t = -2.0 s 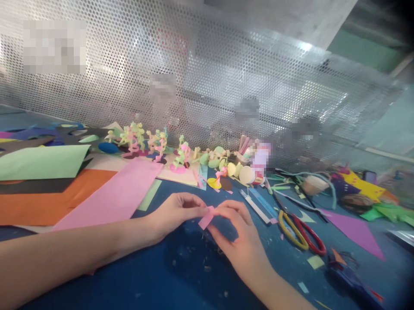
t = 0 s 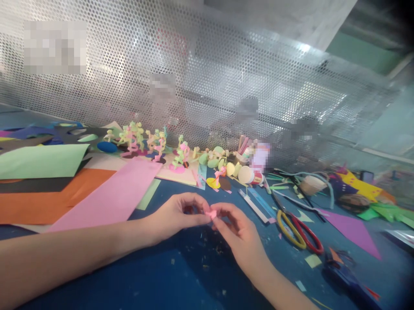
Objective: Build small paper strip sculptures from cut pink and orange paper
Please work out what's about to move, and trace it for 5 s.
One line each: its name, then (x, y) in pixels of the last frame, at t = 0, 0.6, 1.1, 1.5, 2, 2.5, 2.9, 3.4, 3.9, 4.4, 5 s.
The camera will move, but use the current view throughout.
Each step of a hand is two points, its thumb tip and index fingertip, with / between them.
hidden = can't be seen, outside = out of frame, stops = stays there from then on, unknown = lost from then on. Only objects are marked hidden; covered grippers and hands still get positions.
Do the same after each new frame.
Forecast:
left hand: (211, 218)/(210, 213) (211, 216)/(214, 218) (211, 210)/(209, 218) (211, 215)/(212, 207) (212, 211)/(214, 211) (212, 214)/(212, 209) (211, 211)/(212, 210) stops
right hand: (216, 217)/(211, 211) (216, 214)/(214, 217) (219, 212)/(210, 215) (215, 214)/(211, 220) (212, 220)/(217, 215) (220, 213)/(215, 216) (214, 221)/(214, 222) (212, 219)/(217, 219) (213, 217)/(212, 218) (212, 219)/(210, 222) (220, 212)/(217, 217)

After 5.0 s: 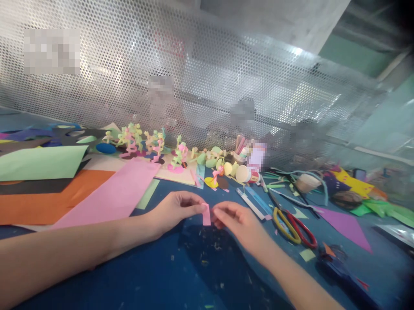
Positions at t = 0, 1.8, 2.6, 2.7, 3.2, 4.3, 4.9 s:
small folded pink paper strip: (206, 214) (192, 164) (215, 173) (217, 174) (225, 170) (215, 168) (208, 197)
red and yellow handled scissors: (287, 220) hidden (234, 220) (236, 220) (245, 220) (274, 195) (293, 226)
left hand: (207, 207)/(207, 209) (191, 163)/(188, 167) (218, 172)/(213, 178) (220, 173)/(214, 178) (227, 172)/(219, 177) (216, 167)/(212, 173) (209, 195)/(209, 199)

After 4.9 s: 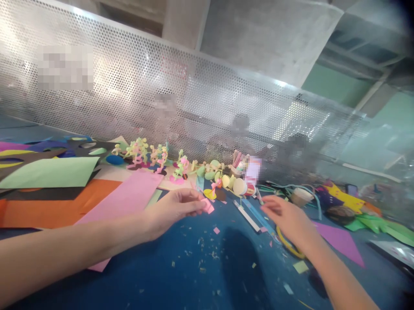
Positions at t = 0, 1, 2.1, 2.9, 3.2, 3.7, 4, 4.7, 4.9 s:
small folded pink paper strip: (207, 206) (207, 228) stops
left hand: (208, 204)/(208, 208) (208, 226)/(210, 230) (208, 224)/(211, 227) (208, 225)/(211, 227) stops
right hand: (264, 212)/(262, 208) (215, 228)/(216, 231) (214, 229)/(214, 230) (213, 229)/(215, 233) (210, 229)/(216, 230) (211, 228)/(217, 228) (211, 229)/(216, 228) (211, 229)/(213, 225) (210, 229)/(213, 225)

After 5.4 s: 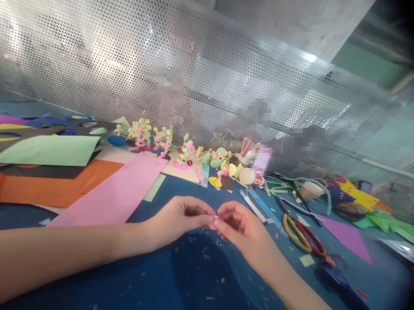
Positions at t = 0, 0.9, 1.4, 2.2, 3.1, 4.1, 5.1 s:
small folded pink paper strip: (213, 222) (214, 218) (215, 219) (225, 224) (222, 211) (218, 216) (213, 212)
left hand: (215, 220)/(217, 218) (214, 219)/(214, 209) (206, 220)/(213, 219) (206, 223)/(224, 224) (216, 212)/(219, 211) (216, 217)/(212, 210) (211, 211)/(209, 215)
right hand: (216, 219)/(219, 215) (218, 217)/(217, 214) (214, 224)/(214, 218) (225, 227)/(235, 228) (230, 216)/(226, 213) (221, 220)/(223, 217) (297, 212)/(306, 220)

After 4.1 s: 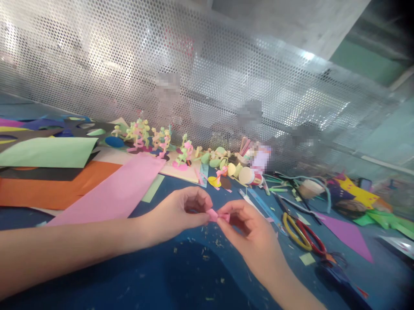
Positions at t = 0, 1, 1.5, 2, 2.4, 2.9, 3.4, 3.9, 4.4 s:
small folded pink paper strip: (217, 216) (212, 212) (209, 209) (205, 181) (207, 189) (205, 191) (206, 196) (216, 206) (214, 219)
red and yellow handled scissors: (297, 227) (297, 227) (279, 234) (246, 247) (223, 235) (231, 237) (295, 232) (299, 236) (299, 236)
left hand: (215, 217)/(210, 211) (210, 212)/(208, 216) (208, 210)/(205, 213) (204, 184)/(201, 186) (209, 191)/(206, 193) (210, 193)/(207, 196) (209, 196)/(208, 197) (216, 205)/(219, 205) (218, 212)/(218, 213)
right hand: (220, 220)/(222, 217) (297, 211)/(306, 219) unknown

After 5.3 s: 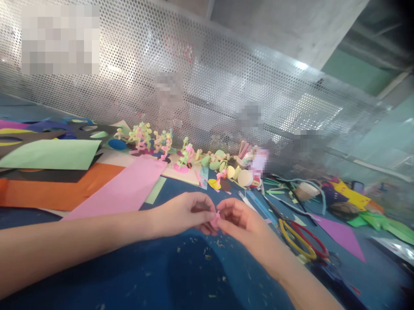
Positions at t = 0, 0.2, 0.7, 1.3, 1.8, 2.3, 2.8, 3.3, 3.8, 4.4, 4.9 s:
left hand: (221, 216)/(217, 218) (219, 216)/(217, 222) (218, 213)/(214, 216) (217, 222)/(216, 221) (217, 220)/(213, 220) (217, 215)/(214, 218) (215, 211)/(213, 214) (217, 213)/(215, 218) (218, 221)/(214, 220) (217, 214)/(213, 217) (217, 222)/(214, 222)
right hand: (217, 217)/(218, 212) (218, 219)/(218, 211) (219, 219)/(218, 212) (218, 221)/(218, 214) (216, 222)/(217, 215) (221, 217)/(218, 221) (223, 214)/(219, 220) (220, 216)/(220, 224) stops

